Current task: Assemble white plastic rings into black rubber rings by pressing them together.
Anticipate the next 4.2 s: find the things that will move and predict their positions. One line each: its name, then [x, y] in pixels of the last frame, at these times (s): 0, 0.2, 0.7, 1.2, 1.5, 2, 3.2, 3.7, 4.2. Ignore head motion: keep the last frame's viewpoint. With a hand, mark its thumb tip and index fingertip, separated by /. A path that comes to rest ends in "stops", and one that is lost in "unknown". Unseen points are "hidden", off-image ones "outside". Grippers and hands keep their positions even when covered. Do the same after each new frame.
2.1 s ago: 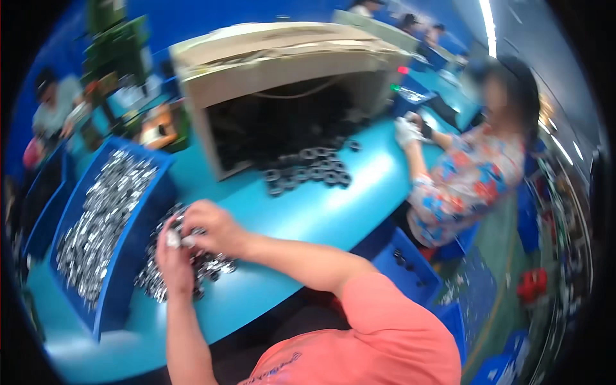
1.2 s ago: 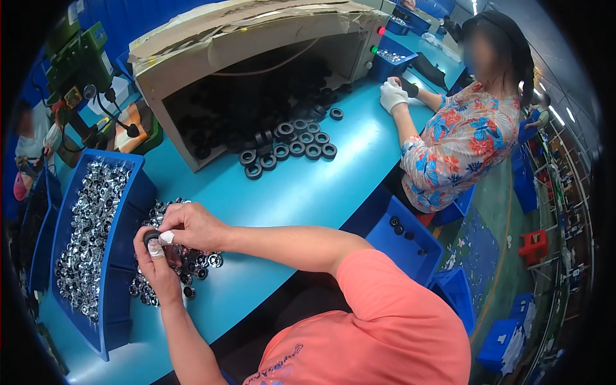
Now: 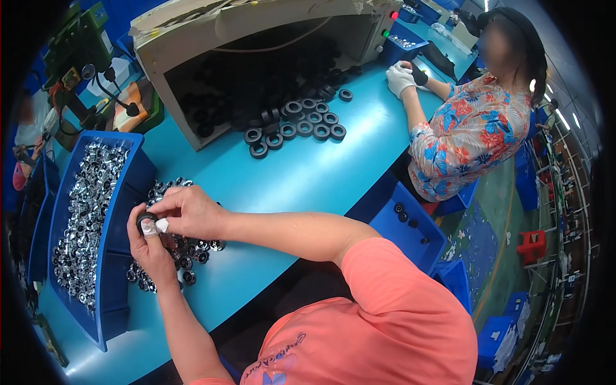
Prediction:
black rubber ring with chrome hub: [146, 221] [151, 217] [155, 214] [156, 220] [161, 220] [161, 220] [162, 218] [164, 211] [152, 251]
left hand: [146, 220]/[145, 205] [149, 219]/[148, 203] [153, 217]/[148, 200] [160, 220]/[150, 204] [172, 223]/[154, 202] [176, 218]/[156, 200] [162, 217]/[157, 203] [181, 216]/[157, 197] [170, 255]/[145, 238]
right hand: [161, 227]/[152, 217] [163, 221]/[153, 211] [163, 211]/[157, 208] [162, 213]/[160, 216] [166, 223]/[163, 216] [169, 225]/[158, 211] [168, 209]/[165, 204] [168, 197]/[165, 198] [174, 168]/[170, 171]

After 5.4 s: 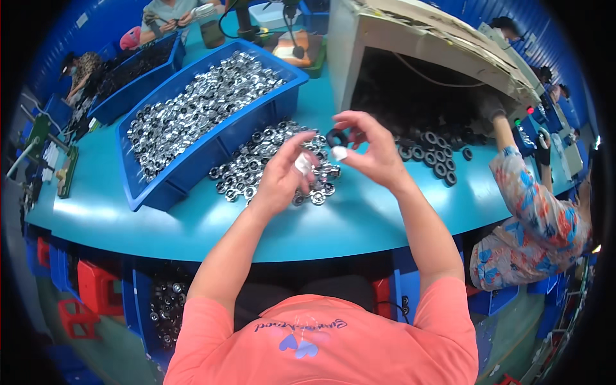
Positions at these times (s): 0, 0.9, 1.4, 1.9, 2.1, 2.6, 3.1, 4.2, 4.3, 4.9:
black rubber ring: [337, 139] [287, 148] [282, 143] [290, 146] [288, 143] [289, 145] [285, 146] [280, 146] [280, 146] [289, 148]
chrome plastic hub: hidden [345, 146] [308, 143] [302, 148] [311, 135] [317, 129] [317, 129] [308, 138] [308, 137] [301, 145]
left hand: [309, 164]/[314, 139] [273, 147]/[289, 129] [290, 157]/[280, 128] [293, 158]/[289, 135] [280, 152]/[290, 129] [284, 155]/[291, 128] [284, 156]/[285, 132] [267, 144]/[282, 132] [267, 144]/[282, 132] [276, 146]/[288, 135]
right hand: [341, 151]/[337, 121] [342, 157]/[340, 145] [306, 154]/[302, 137] [303, 160]/[294, 140] [315, 142]/[305, 123] [322, 135]/[315, 119] [322, 132]/[315, 119] [314, 140]/[306, 129] [313, 141]/[306, 129] [303, 156]/[302, 136]

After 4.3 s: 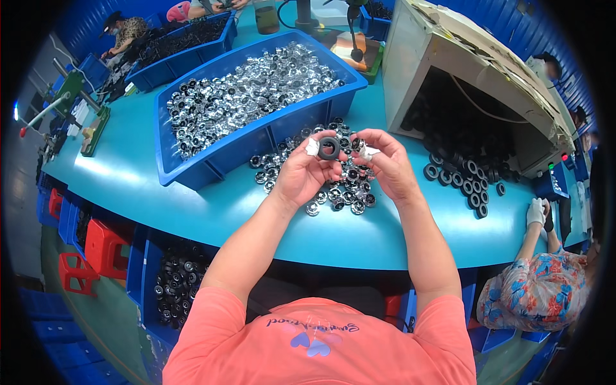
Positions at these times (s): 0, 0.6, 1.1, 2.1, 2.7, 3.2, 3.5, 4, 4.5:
black rubber ring: [328, 148] [337, 152] [335, 150] [336, 151] [334, 150] [338, 149] [342, 156] [339, 151] [323, 153]
chrome plastic hub: [358, 145] [351, 152] [342, 155] [337, 156] [334, 152] [339, 149] [343, 156] [339, 151] hidden
left hand: [316, 144]/[332, 134] [325, 148]/[337, 138] [337, 155]/[341, 140] [338, 155]/[343, 141] [334, 154]/[341, 137] [345, 164]/[343, 134] [345, 170]/[350, 144] [345, 166]/[343, 136] [322, 154]/[326, 143]
right hand: [364, 150]/[358, 136] [350, 163]/[353, 143] [349, 164]/[347, 143] [345, 165]/[343, 146] [348, 161]/[342, 143] [353, 155]/[344, 144] [352, 160]/[345, 150] [355, 153]/[345, 143] [335, 161]/[334, 147]

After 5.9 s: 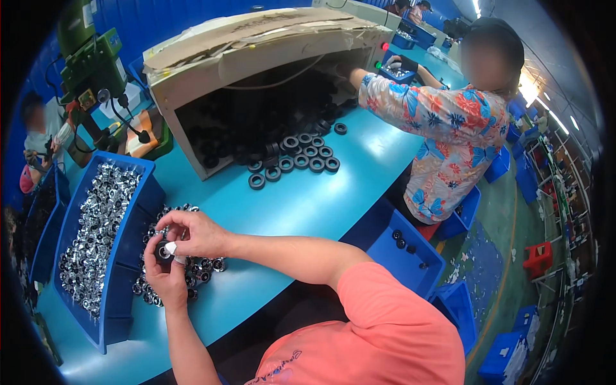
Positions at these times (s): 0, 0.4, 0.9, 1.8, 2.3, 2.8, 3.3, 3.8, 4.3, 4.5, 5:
black rubber ring: [165, 252] [167, 251] [166, 249] [171, 251] [177, 252] [140, 331] hidden hidden hidden hidden hidden
chrome plastic hub: [165, 252] [168, 251] hidden hidden hidden [140, 331] hidden hidden hidden hidden hidden
black rubber ring: [256, 181] [256, 181] [256, 181] [256, 181] [256, 181] [263, 179] [270, 176] [207, 245] [180, 252] [180, 254] [175, 256]
chrome plastic hub: hidden hidden hidden hidden hidden hidden hidden hidden [222, 250] [225, 247] [191, 243]
left hand: [176, 253]/[158, 236] [181, 253]/[162, 235] [176, 251]/[158, 233] [182, 251]/[164, 234] [183, 253]/[169, 239] [147, 324]/[128, 317] outside [192, 264]/[195, 241] [159, 258]/[171, 235] [165, 261]/[170, 237] [175, 266]/[164, 241]
right hand: [171, 250]/[162, 232] [172, 249]/[162, 229] [172, 247]/[167, 229] [171, 250]/[158, 227] [175, 251]/[164, 235] [206, 182]/[199, 172] [269, 190]/[265, 173] [221, 253]/[193, 225] [238, 252]/[221, 238] [242, 250]/[224, 240] [200, 252]/[187, 236]

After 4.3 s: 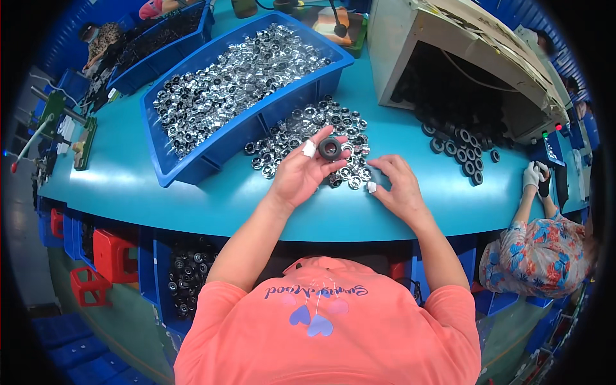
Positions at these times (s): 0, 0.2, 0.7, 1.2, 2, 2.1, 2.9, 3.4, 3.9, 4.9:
black rubber ring: [330, 148] [328, 150] [323, 149] [316, 151] [322, 151] [325, 152] [327, 157] [327, 154] [322, 158] [322, 157]
chrome plastic hub: [365, 174] [367, 173] [352, 150] [347, 149] [340, 155] [338, 158] [333, 159] [331, 160] [323, 161] [323, 160]
left hand: [312, 141]/[331, 129] [315, 147]/[329, 130] [323, 159]/[321, 129] [329, 160]/[319, 137] [316, 150]/[321, 139] [319, 153]/[324, 140] [332, 164]/[328, 141] [334, 164]/[331, 141] [325, 160]/[328, 146] [324, 157]/[326, 141]
right hand: [376, 185]/[373, 164] [377, 185]/[371, 167] [354, 163]/[354, 142] [346, 160]/[345, 140] [345, 162]/[341, 145] [342, 164]/[339, 146] [339, 166]/[336, 152] [339, 166]/[336, 153] [338, 167]/[331, 151] [335, 167]/[331, 150]

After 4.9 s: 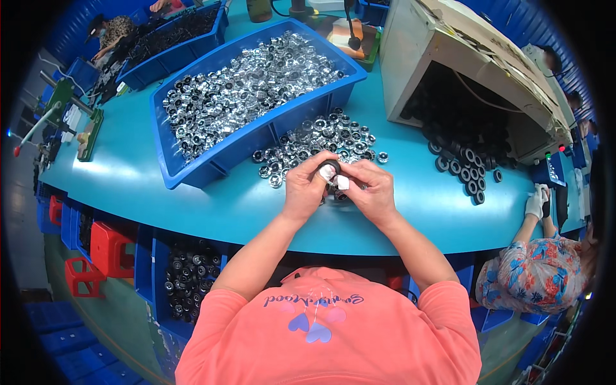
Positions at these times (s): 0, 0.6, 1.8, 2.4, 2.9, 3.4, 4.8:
left hand: [331, 170]/[335, 154] [336, 184]/[338, 154] stops

